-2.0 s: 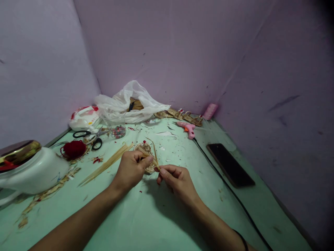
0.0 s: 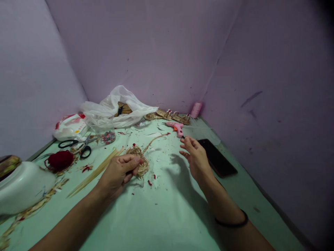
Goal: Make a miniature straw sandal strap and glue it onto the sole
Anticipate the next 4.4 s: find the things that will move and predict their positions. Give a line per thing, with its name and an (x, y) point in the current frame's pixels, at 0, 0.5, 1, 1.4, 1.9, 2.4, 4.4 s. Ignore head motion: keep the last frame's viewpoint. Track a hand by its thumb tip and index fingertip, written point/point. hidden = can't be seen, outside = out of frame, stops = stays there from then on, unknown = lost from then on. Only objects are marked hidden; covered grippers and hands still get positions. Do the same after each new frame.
braided straw strap: (149, 145) (160, 169) (163, 171) (161, 183) (160, 181) (164, 171) (170, 172)
black-handled scissors: (82, 145) (82, 145) (82, 145) (82, 145) (82, 145) (82, 145) (34, 97)
left hand: (144, 159)/(144, 165) (161, 176)/(158, 192) unknown
right hand: (183, 140)/(181, 140) (164, 156)/(161, 162) (168, 152)/(166, 153) (159, 160)/(161, 159) (159, 160)/(162, 160) (167, 151)/(158, 163) (169, 151)/(162, 166)

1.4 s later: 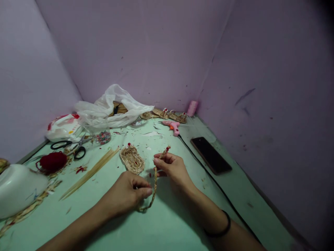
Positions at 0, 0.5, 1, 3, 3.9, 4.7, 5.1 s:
braided straw strap: (156, 183) (155, 180) (158, 170) (164, 171) (156, 157) (141, 171) (139, 175)
black-handled scissors: (76, 146) (76, 146) (76, 146) (18, 97) (144, 173) (123, 156) (118, 153)
left hand: (153, 189)/(150, 202) (159, 196)/(158, 195) (154, 187)/(154, 192) (47, 115)/(50, 113) (153, 189)/(152, 176) (138, 165)/(133, 156) (133, 160)/(127, 152)
right hand: (154, 159)/(155, 159) (153, 159)/(157, 160) (162, 150)/(152, 162) (164, 150)/(157, 165) (150, 164)/(152, 169) (141, 177)/(137, 176) (139, 183)/(140, 179)

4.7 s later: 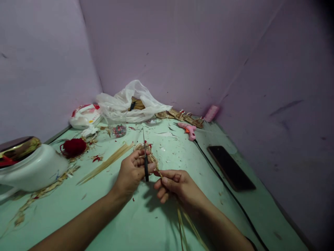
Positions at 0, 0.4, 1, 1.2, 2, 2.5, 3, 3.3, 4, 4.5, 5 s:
braided straw strap: (158, 172) (157, 175) (171, 161) (168, 163) (170, 162) (168, 161) (172, 159) (173, 161) (172, 161) (161, 170) (165, 173)
black-handled scissors: (145, 153) (141, 149) (162, 165) (162, 167) (159, 159) (153, 154) (163, 165) (163, 166) (163, 162) (147, 147) (160, 146)
left hand: (157, 164)/(149, 154) (152, 159)/(145, 148) (148, 178)/(158, 160) (148, 179)/(160, 161) (146, 172)/(155, 155) (147, 166)/(151, 156) (147, 175)/(158, 160) (146, 174)/(159, 160) (147, 173)/(157, 157) (154, 156)/(149, 149) (164, 157)/(157, 146)
right hand: (160, 179)/(154, 176) (158, 184)/(157, 179) (174, 172)/(169, 167) (173, 175)/(165, 168) (173, 170)/(170, 165) (171, 172)/(168, 162) (177, 168)/(170, 159) (176, 170)/(170, 166) (179, 173)/(168, 158) (168, 182)/(161, 177) (168, 184)/(159, 178)

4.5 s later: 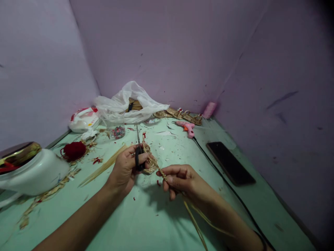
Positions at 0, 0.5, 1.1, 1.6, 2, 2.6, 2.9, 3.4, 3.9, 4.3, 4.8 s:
braided straw strap: (158, 169) (162, 171) (161, 168) (169, 159) (170, 154) (172, 155) (171, 156) (170, 159) (169, 159) stops
black-handled scissors: (139, 146) (149, 144) (151, 143) (152, 143) (162, 160) (160, 161) (160, 161) (159, 165) (157, 159) (160, 163) (160, 164)
left hand: (150, 155)/(146, 148) (160, 155)/(154, 146) (163, 153)/(156, 144) (162, 153)/(156, 145) (151, 175)/(160, 158) (150, 172)/(159, 155) (150, 173)/(159, 156) (146, 175)/(160, 159) (147, 170)/(159, 155) (149, 174)/(159, 157) (149, 176)/(159, 159)
right hand: (165, 180)/(159, 175) (165, 182)/(157, 176) (166, 174)/(161, 174) (169, 167)/(168, 167) (174, 163)/(172, 160) (175, 161)/(172, 158) (175, 163)/(172, 159) (175, 167)/(171, 163) (175, 162)/(174, 164) (173, 164)/(169, 160) (173, 165)/(169, 162)

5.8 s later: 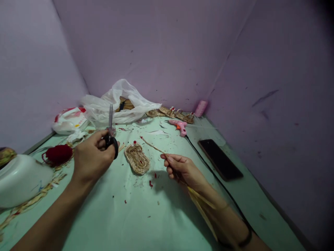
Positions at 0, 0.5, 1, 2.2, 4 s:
braided straw strap: (162, 152) (149, 163) (140, 178) (131, 167) (146, 176)
black-handled scissors: (110, 132) (120, 142) (112, 138) (98, 133) (94, 135)
left hand: (121, 143)/(115, 133) (134, 149)/(127, 141) (127, 148)/(119, 139) (111, 141)/(104, 133) (102, 146)/(99, 142)
right hand: (166, 158)/(162, 157) (155, 172)/(150, 173) (146, 194)/(142, 193) (149, 204)/(139, 185) (148, 185)/(144, 191)

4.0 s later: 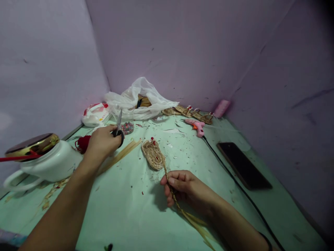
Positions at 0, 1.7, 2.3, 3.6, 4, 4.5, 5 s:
braided straw strap: (165, 171) (160, 146) (160, 149) (167, 150) (174, 160) (194, 135) (172, 156)
black-handled scissors: (118, 128) (110, 151) stops
miniature woven straw sandal sole: (153, 155) (153, 155) (153, 155) (165, 155) (172, 163) (197, 146) (176, 163)
right hand: (167, 180)/(163, 185) (168, 151)/(164, 153) (166, 155)/(164, 153) (176, 154)/(176, 154) (181, 167)/(184, 165) (207, 150)/(209, 148) (186, 162)/(188, 162)

